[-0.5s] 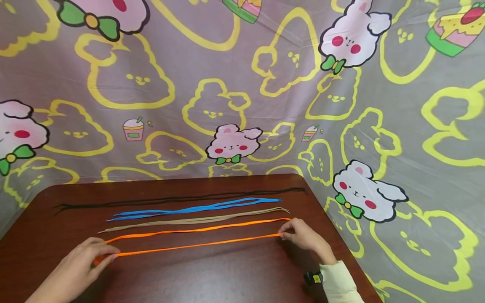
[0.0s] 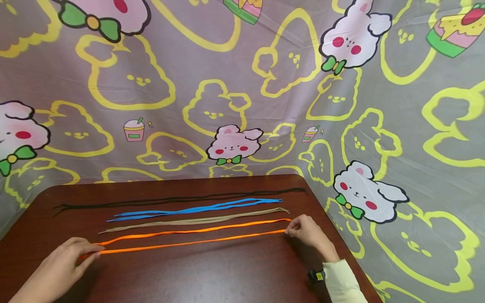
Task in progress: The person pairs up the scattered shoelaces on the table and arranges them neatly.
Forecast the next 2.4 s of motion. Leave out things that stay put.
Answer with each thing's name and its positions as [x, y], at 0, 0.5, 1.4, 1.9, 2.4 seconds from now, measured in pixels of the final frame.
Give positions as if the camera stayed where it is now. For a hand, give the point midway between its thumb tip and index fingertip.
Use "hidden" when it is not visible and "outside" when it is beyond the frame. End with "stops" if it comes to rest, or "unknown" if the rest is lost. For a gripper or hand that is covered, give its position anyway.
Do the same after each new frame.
orange shoelace: [196, 242] [193, 241] [191, 233] stops
left hand: [100, 254] [90, 252] stops
right hand: [287, 234] [293, 233] [293, 226] stops

